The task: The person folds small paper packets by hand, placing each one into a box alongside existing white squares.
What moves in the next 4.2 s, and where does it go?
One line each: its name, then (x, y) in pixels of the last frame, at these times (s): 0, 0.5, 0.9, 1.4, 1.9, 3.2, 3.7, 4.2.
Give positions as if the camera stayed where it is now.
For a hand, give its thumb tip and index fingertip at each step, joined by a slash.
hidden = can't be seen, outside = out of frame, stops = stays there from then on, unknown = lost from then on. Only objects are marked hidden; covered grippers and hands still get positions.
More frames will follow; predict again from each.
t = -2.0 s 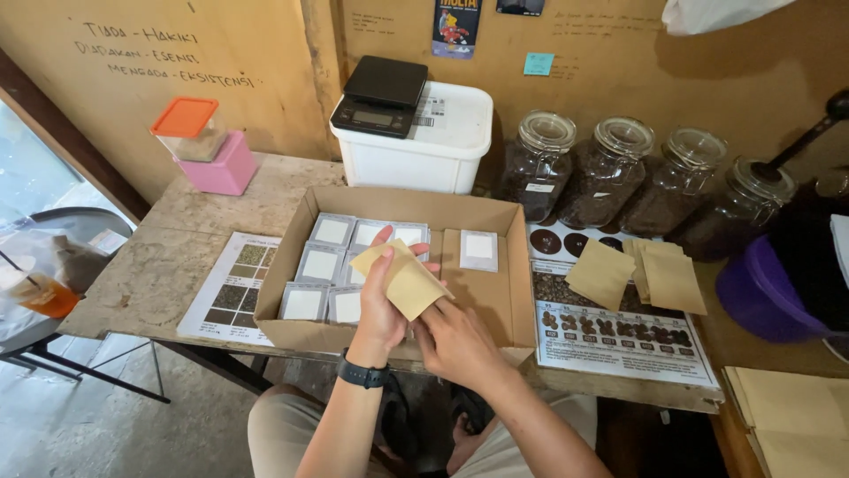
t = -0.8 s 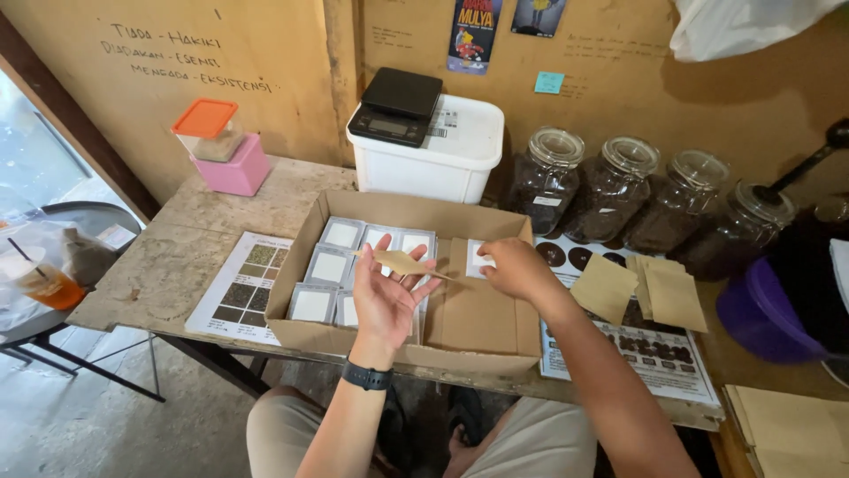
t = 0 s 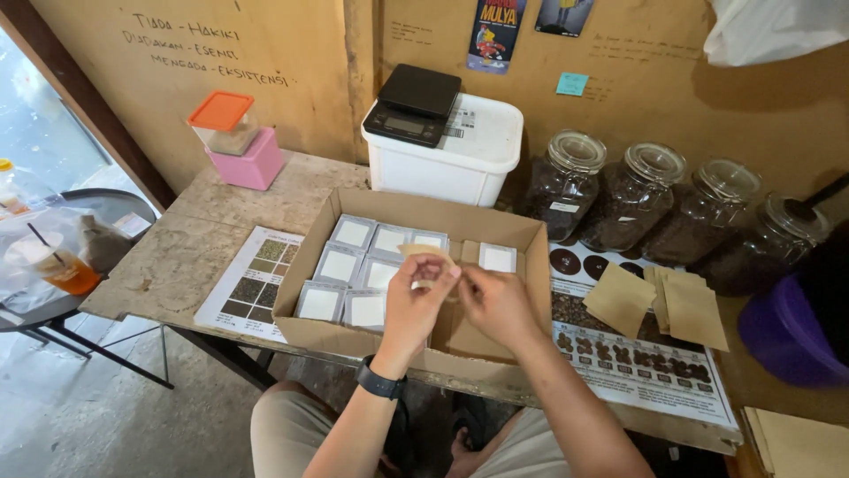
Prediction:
brown paper packet: (426, 254) (432, 260) (434, 263) (438, 267) (439, 275) (451, 271) (452, 266) (448, 279)
left hand: (464, 268)/(448, 261) (457, 270)/(454, 275) (456, 271)/(450, 272) (454, 273)/(452, 275) (439, 282)/(441, 287) (459, 292)/(444, 269) (463, 296)/(442, 238) (435, 308)/(436, 248)

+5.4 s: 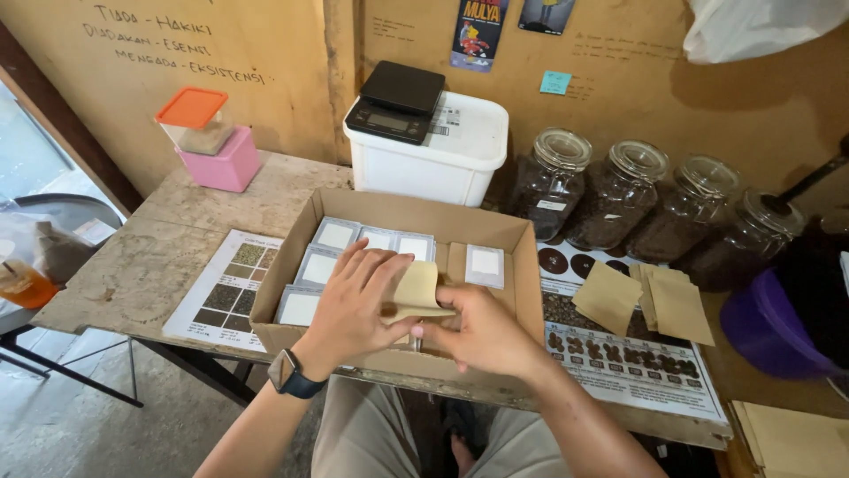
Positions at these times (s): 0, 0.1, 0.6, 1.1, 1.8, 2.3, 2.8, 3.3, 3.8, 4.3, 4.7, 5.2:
brown paper packet: (414, 288) (412, 289) (391, 276) stops
white square filter sachet: (486, 266) (486, 266) (486, 266) (474, 267) (471, 267) (464, 251) (466, 255) (458, 302) (451, 301) (453, 292) (464, 253) (439, 272)
left hand: (431, 321)/(417, 255) (424, 316)/(415, 256) (399, 297)/(388, 247) (396, 302)/(392, 245) (399, 299)/(390, 243) (402, 301)/(392, 245) (406, 299)/(394, 243) (404, 300)/(390, 244) (402, 301)/(389, 244) (400, 299)/(389, 243) (397, 298)/(387, 243) (403, 304)/(394, 245)
right hand: (412, 329)/(407, 301) (406, 329)/(403, 290) (470, 256)/(457, 239) (482, 280)/(477, 256) (480, 274)/(479, 261) (486, 245)/(481, 234) (485, 245)/(464, 238) (453, 286)/(469, 276) (470, 304)/(462, 284) (463, 303)/(459, 278) (475, 247)/(472, 240) (447, 273)/(446, 243)

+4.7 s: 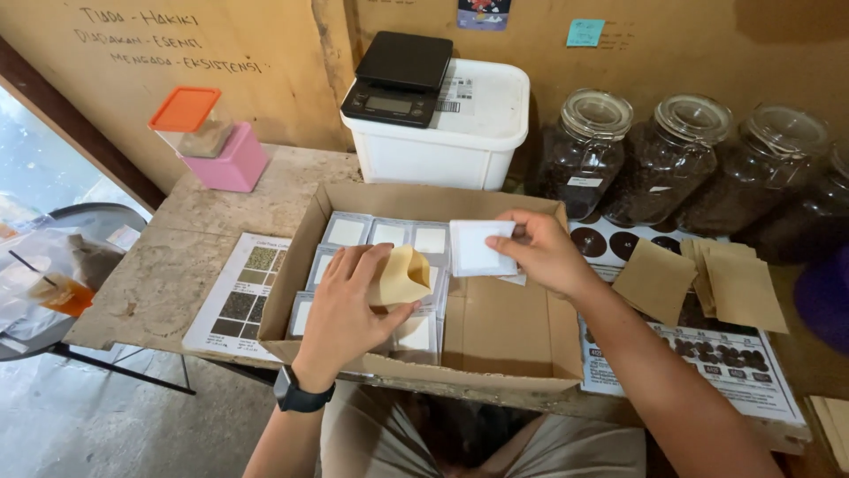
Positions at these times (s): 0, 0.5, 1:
white square filter sachet: (482, 248) (453, 277) (450, 290)
left hand: (407, 307)/(390, 249) (414, 314)/(398, 251) (413, 327)/(401, 258)
right hand: (493, 242)/(489, 234) (460, 279)/(456, 245) (440, 273)/(441, 261)

